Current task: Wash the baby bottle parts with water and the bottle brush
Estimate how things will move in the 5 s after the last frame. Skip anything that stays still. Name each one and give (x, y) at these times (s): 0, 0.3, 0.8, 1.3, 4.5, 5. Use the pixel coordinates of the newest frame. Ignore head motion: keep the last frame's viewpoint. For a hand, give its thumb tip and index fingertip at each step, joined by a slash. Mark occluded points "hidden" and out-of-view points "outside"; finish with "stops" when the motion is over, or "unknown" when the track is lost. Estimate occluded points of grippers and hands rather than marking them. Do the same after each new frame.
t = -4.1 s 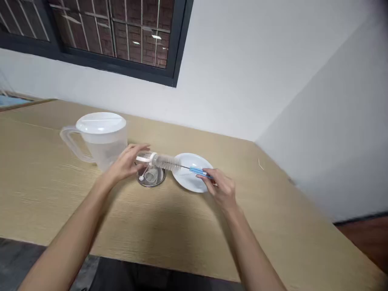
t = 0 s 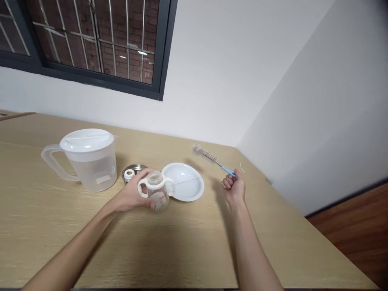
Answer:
clear baby bottle with white handles: (157, 192) (167, 204) (172, 212) stops
bottle brush with blue handle: (216, 162) (222, 172) (213, 187) (209, 193) stops
left hand: (159, 206)/(159, 174) (168, 224)/(170, 185) (171, 233)/(175, 192) (173, 244)/(176, 191) unknown
right hand: (236, 167)/(233, 178) (239, 177)/(236, 186) (220, 198)/(223, 210) (215, 204)/(219, 214) (231, 209)/(226, 218) (232, 209)/(230, 221)

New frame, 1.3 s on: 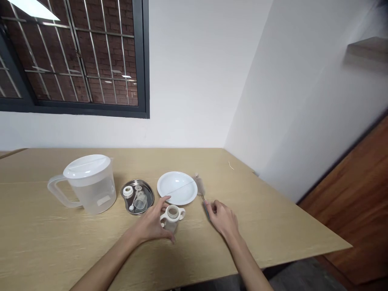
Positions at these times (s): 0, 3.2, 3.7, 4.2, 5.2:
clear baby bottle with white handles: (172, 219) (171, 218) (171, 218) (160, 210) (162, 177)
right hand: (207, 202)/(213, 212) (220, 204)/(219, 214) stops

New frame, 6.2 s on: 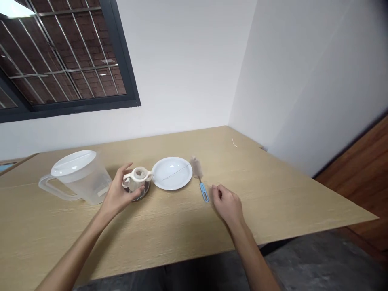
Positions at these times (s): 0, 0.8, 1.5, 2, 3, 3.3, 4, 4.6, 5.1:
clear baby bottle with white handles: (138, 179) (153, 202) stops
clear straw insert with white ball end: (131, 186) (131, 186) (131, 186) (131, 186) (131, 186) (131, 186) (131, 189) (128, 186) (132, 173)
left hand: (142, 184)/(134, 164) (154, 210)/(145, 187) (145, 208)/(138, 187) (92, 205)/(104, 216) (122, 181)/(126, 183) (127, 181)/(136, 177) (138, 175)/(132, 174) (129, 175)/(123, 173) (133, 168)/(123, 163)
right hand: (214, 187)/(217, 197) (212, 187)/(217, 197) (219, 184)/(218, 186) (212, 166)/(212, 176) (211, 154)/(212, 163) (209, 154)/(211, 163) stops

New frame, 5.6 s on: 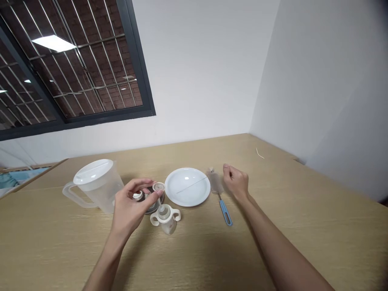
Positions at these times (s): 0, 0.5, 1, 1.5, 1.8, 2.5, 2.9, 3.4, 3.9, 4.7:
clear straw insert with white ball end: (159, 193) (162, 209) (164, 211) (162, 211) (162, 210) (163, 212) (163, 212) (164, 209) stops
left hand: (160, 190)/(152, 182) (161, 211)/(157, 201) (163, 213)/(161, 203) (163, 212)/(164, 202) (162, 212)/(163, 200) (163, 214)/(166, 205) (162, 214)/(164, 202) (134, 191)/(139, 198) (137, 185)/(144, 181) (142, 198)/(152, 188)
right hand: (225, 166)/(228, 178) (225, 167)/(226, 178) (223, 167)/(225, 178) (222, 167)/(225, 179) (221, 168)/(224, 179) (221, 168)/(224, 180) (220, 168)/(223, 179) (220, 168)/(223, 179) (219, 169)/(222, 179) (215, 171)/(217, 180)

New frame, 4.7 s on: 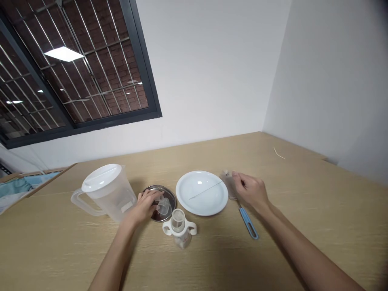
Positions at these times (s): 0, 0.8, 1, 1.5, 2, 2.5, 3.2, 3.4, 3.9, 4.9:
white bottle collar ring: (147, 200) (147, 200) hidden hidden hidden (146, 199) (147, 199) (147, 194) (152, 185) (152, 191)
clear silicone nipple: (159, 198) (156, 190) (157, 195) (159, 201) (184, 176) (204, 178) (203, 178) (204, 178) (192, 181) (153, 191)
left hand: (152, 205)/(163, 194) (157, 194)/(153, 183) (159, 198)/(154, 188) (157, 205)/(155, 195) (140, 195)/(141, 184) (147, 201)/(146, 192) (147, 200)/(146, 194) (148, 196)/(146, 189) (147, 187)/(151, 187) (147, 192)/(153, 196)
right hand: (234, 175)/(236, 185) (229, 175)/(232, 183) (195, 187)/(196, 183) (156, 205)/(162, 198) (182, 179)/(189, 174) (203, 180)/(209, 175) (203, 181)/(209, 177) (203, 181)/(209, 177) (194, 188)/(198, 180) (152, 197)/(150, 189)

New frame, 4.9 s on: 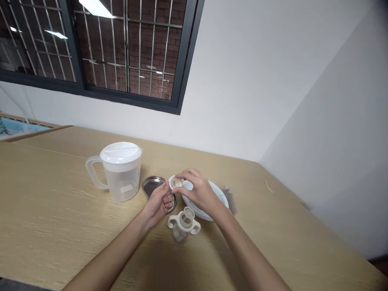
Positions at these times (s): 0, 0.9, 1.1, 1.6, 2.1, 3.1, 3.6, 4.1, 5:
white bottle collar ring: (175, 183) (172, 181) (172, 183) (179, 183) (171, 187) (174, 190) (175, 192) (175, 191) (197, 193)
clear silicone nipple: (178, 183) (172, 181) (172, 183) (179, 183) (171, 187) (174, 190) (175, 192) (175, 191) (199, 193)
left hand: (169, 181)/(171, 187) (165, 179)/(170, 184) (165, 178)/(170, 182) (173, 194)/(169, 175) (172, 191)/(170, 177) (173, 196)/(172, 183) (176, 198)/(172, 186) (180, 202)/(165, 181) (190, 229)/(179, 180)
right hand: (176, 188)/(175, 180) (174, 187)/(174, 176) (171, 191)/(172, 176) (177, 188)/(182, 179) (167, 193)/(173, 182) (176, 192)/(178, 187) (181, 193)/(180, 189) (188, 192)/(183, 185) (204, 196)/(199, 187)

